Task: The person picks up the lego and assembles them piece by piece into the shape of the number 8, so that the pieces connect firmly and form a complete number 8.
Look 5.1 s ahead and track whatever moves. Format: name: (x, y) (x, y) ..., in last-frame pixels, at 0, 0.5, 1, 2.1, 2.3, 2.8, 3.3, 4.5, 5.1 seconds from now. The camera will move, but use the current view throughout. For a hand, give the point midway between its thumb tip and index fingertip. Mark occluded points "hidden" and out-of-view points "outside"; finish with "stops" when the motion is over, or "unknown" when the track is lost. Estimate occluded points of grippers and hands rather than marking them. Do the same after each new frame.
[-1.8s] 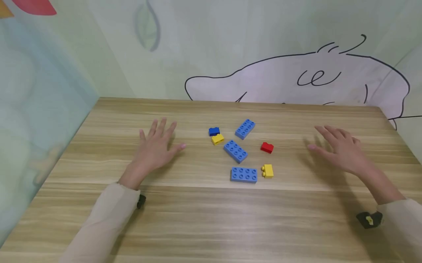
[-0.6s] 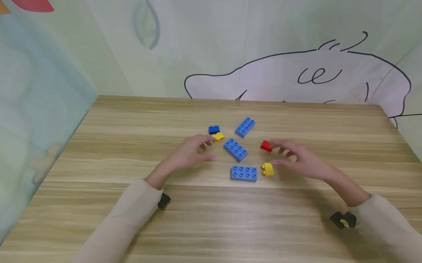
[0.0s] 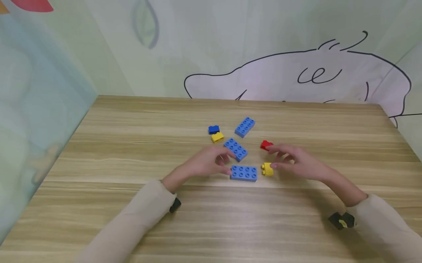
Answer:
small yellow lego brick: (268, 169) (268, 169) (267, 169) (260, 165) (257, 167) (255, 170) stops
right hand: (260, 159) (258, 162) (255, 168) (253, 165) (250, 167) (248, 170) stops

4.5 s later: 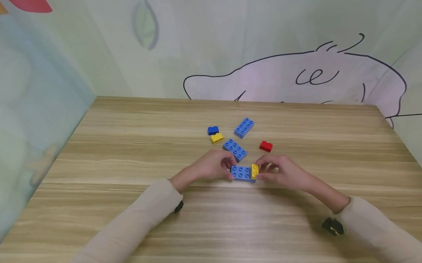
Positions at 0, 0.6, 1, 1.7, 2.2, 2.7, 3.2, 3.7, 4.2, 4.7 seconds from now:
small yellow lego brick: (217, 138) (217, 138) (217, 138) (217, 140) (218, 140) (218, 144) (229, 162) (232, 168) stops
left hand: (227, 172) (223, 164) (211, 144) (209, 140) (210, 141) (211, 144) (224, 163) (229, 168) stops

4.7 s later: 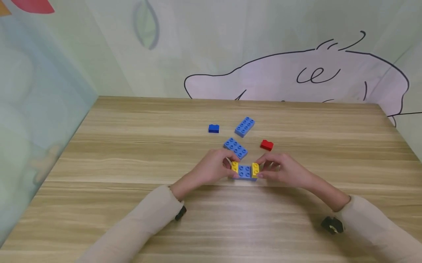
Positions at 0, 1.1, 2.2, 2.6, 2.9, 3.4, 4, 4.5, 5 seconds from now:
left hand: (232, 168) (231, 168) (229, 169) (229, 165) (222, 147) (222, 141) (221, 151) (222, 153) (225, 152)

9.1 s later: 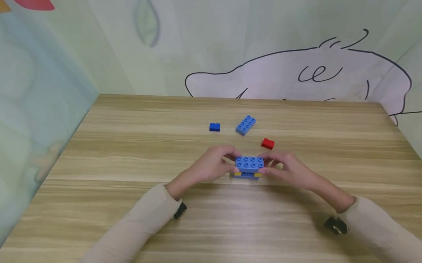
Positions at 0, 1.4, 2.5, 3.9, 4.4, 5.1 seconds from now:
small red lego brick: (268, 144) (268, 144) (268, 144) (265, 146) (267, 151) (262, 160)
right hand: (250, 166) (250, 167) (251, 166) (258, 145) (260, 151) (252, 161)

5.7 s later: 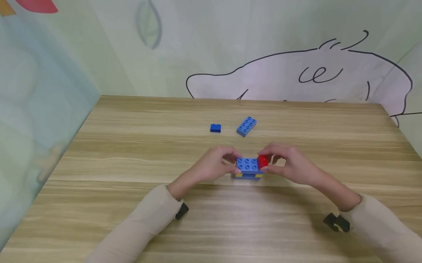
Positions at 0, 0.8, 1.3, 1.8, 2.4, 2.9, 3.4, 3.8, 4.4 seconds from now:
small dark blue lego brick: (216, 128) (216, 128) (216, 128) (216, 128) (226, 133) (229, 135) (229, 138) (233, 136) (240, 158)
left hand: (234, 164) (234, 164) (233, 163) (213, 127) (218, 131) (226, 137) (226, 140) (227, 137) (234, 156)

